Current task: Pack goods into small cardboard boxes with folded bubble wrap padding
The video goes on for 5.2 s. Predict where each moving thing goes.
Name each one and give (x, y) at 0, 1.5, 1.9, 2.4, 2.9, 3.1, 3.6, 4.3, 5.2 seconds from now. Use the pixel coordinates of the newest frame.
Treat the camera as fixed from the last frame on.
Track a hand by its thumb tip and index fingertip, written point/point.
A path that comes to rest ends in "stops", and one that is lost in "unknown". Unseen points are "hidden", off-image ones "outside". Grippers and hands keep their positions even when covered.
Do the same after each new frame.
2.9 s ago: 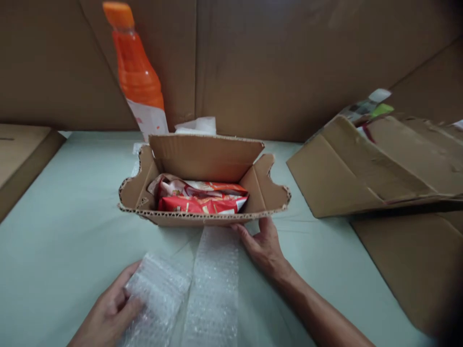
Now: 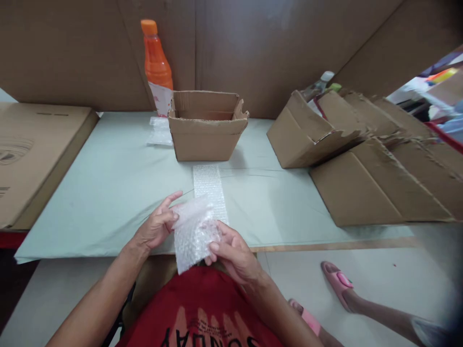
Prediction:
small cardboard box with red snack packets: (207, 128) (207, 128) (207, 128) (207, 128) (207, 128) (207, 128) (207, 128) (207, 128) (207, 153)
short folded bubble wrap piece: (195, 232) (212, 231) (213, 215) (208, 214) (209, 215) (204, 213) (209, 215) (205, 219) (275, 136)
long bubble wrap strip: (210, 189) (210, 189) (209, 197) (208, 195) (207, 202) (205, 198) (212, 211) (206, 218) (274, 133)
left hand: (180, 213)/(182, 194) (185, 235)/(209, 217) (199, 212)/(201, 195) (200, 224)/(206, 206) (199, 219)/(199, 206) (197, 217)/(198, 204) (196, 216)/(202, 205) (208, 222)/(196, 200) (186, 167)/(196, 167)
right hand: (209, 242)/(203, 233) (229, 247)/(224, 237) (231, 231)/(231, 213) (218, 225)/(212, 224) (228, 234)/(220, 225) (216, 230)/(206, 221) (218, 226)/(211, 218) (212, 228)/(211, 209) (270, 146)/(269, 135)

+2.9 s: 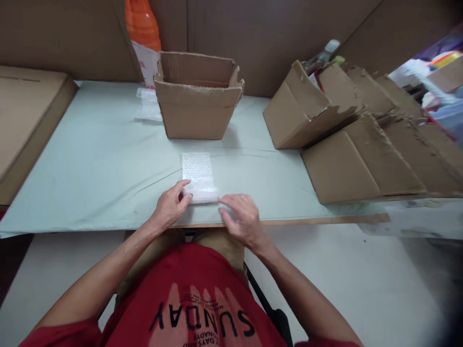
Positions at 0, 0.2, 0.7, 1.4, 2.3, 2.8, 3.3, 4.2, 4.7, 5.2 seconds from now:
small cardboard box with red snack packets: (198, 98) (198, 98) (198, 98) (198, 98) (197, 120) (190, 138) (198, 150) (171, 160) (110, 137) outside
short folded bubble wrap piece: (202, 193) (197, 191) (202, 192) (197, 194) (269, 90) (188, 146) (202, 140) (172, 149) (116, 125) hidden
long bubble wrap strip: (198, 177) (197, 173) (203, 185) (197, 191) (268, 88) (186, 143) (200, 137) (167, 146) (106, 121) hidden
left hand: (190, 194)/(191, 182) (188, 192)/(189, 181) (188, 191)/(194, 181) (198, 196)/(188, 176) (174, 135)/(185, 136) (176, 163)/(189, 163) (162, 171)/(146, 146) (145, 207)/(111, 167) (109, 183)/(58, 156) (1, 93)/outside
right hand: (218, 207)/(211, 199) (208, 205)/(198, 197) (209, 201)/(202, 193) (203, 202)/(202, 184) (263, 108)/(263, 95) (198, 145)/(198, 150) (234, 167)/(237, 153) (201, 173)/(206, 167) (151, 149)/(159, 130) (150, 169)/(144, 156)

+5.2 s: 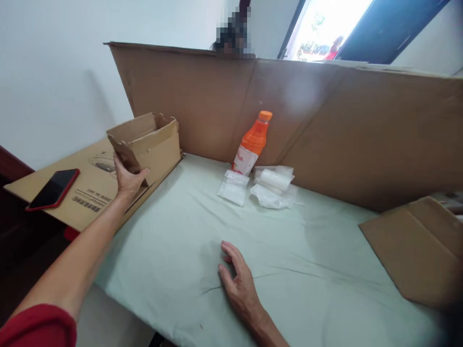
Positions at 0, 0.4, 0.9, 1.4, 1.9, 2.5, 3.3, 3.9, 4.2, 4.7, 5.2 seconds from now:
small cardboard box with red snack packets: (148, 150) (156, 140) (163, 147) stops
small cardboard box with white snack packets: (420, 246) (420, 246) (420, 246) (420, 246) (435, 266) outside (373, 318) (308, 237) (305, 230) (305, 229) (317, 242)
wide folded bubble wrap sheet: (234, 188) (234, 188) (234, 188) (234, 188) (234, 188) (234, 188) (234, 188) (234, 188) (235, 192) (237, 224) (244, 334)
left hand: (148, 163)/(126, 149) (157, 151)/(133, 141) (187, 211)/(172, 180) (227, 304)/(232, 285) outside/(242, 338) outside/(255, 316) (263, 337)/(264, 295) (268, 251)/(265, 222) (230, 215)/(237, 201) (224, 233)/(229, 233) outside
right hand: (222, 264)/(220, 245) (223, 265)/(217, 255) (222, 318)/(214, 302) outside outside unknown

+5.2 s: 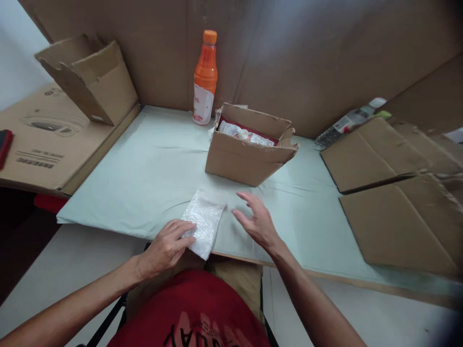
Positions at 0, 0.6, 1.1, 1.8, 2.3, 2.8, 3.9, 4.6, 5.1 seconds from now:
wide folded bubble wrap sheet: (203, 223) (224, 220) (224, 220) (229, 223) (231, 231) (241, 240) (230, 221) (227, 221) (227, 216)
left hand: (181, 241)/(194, 243) (194, 202)/(197, 185) (217, 155)/(211, 143) (202, 216)/(208, 211) (210, 217)/(216, 209) (213, 219)/(223, 209) (219, 222)/(226, 213) (201, 219)/(201, 208) (201, 206)/(202, 194)
right hand: (233, 210)/(233, 195) (265, 201)/(267, 191) (259, 167)/(261, 158) (261, 207)/(258, 202) (267, 205)/(264, 205) (280, 221)/(278, 222) (281, 257)/(265, 238) (260, 220)/(255, 218) (252, 214)/(255, 206)

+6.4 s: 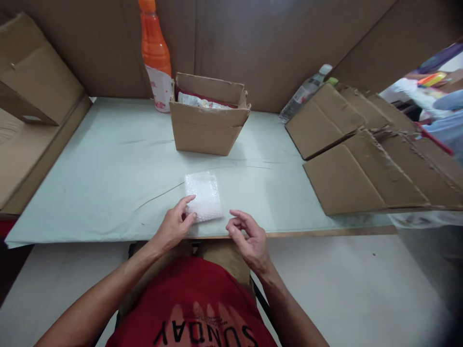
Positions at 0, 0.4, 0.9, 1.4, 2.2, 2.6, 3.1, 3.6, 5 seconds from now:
small cardboard box with white snack packets: (208, 118) (208, 118) (208, 118) (208, 118) (215, 109) (202, 146) (197, 135) (206, 151) outside
wide folded bubble wrap sheet: (203, 197) (203, 198) (200, 202) (203, 214) (249, 138) (208, 137) (190, 155) (203, 163) hidden
left hand: (194, 214)/(196, 199) (193, 221)/(197, 203) (192, 206)/(187, 191) (201, 213)/(190, 188) (195, 115)/(203, 116) (183, 183)/(198, 180) (183, 180)/(196, 172) (171, 183)/(157, 160) (54, 199)/outside
right hand: (227, 225)/(221, 214) (210, 218)/(199, 213) (209, 216)/(202, 208) (209, 220)/(203, 215) (249, 139)/(250, 139) (211, 138)/(213, 137) (188, 163)/(195, 164) (240, 177)/(242, 170) (110, 167)/(113, 135)

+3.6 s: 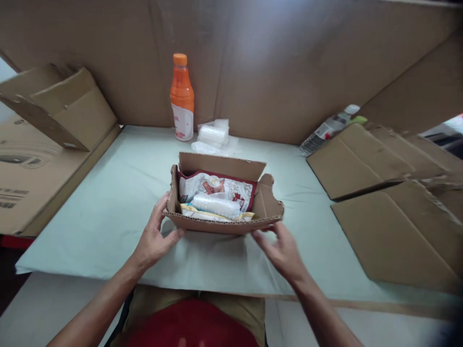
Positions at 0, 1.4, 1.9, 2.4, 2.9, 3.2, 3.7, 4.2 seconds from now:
small cardboard box with white snack packets: (221, 200) (74, 190) (71, 174) (68, 162) stops
small cardboard box with red snack packets: (394, 236) (394, 236) (394, 236) (394, 236) (394, 236) (431, 247) (303, 258) (237, 240)
left hand: (180, 225)/(169, 196) (63, 231)/(6, 216) unknown
right hand: (257, 227)/(259, 216) (123, 202)/(132, 169) (161, 221)/(155, 204) (156, 245)/(151, 238) (334, 218)/(333, 205) (428, 225)/(454, 239) (306, 273)/(298, 265) (293, 289)/(290, 260)

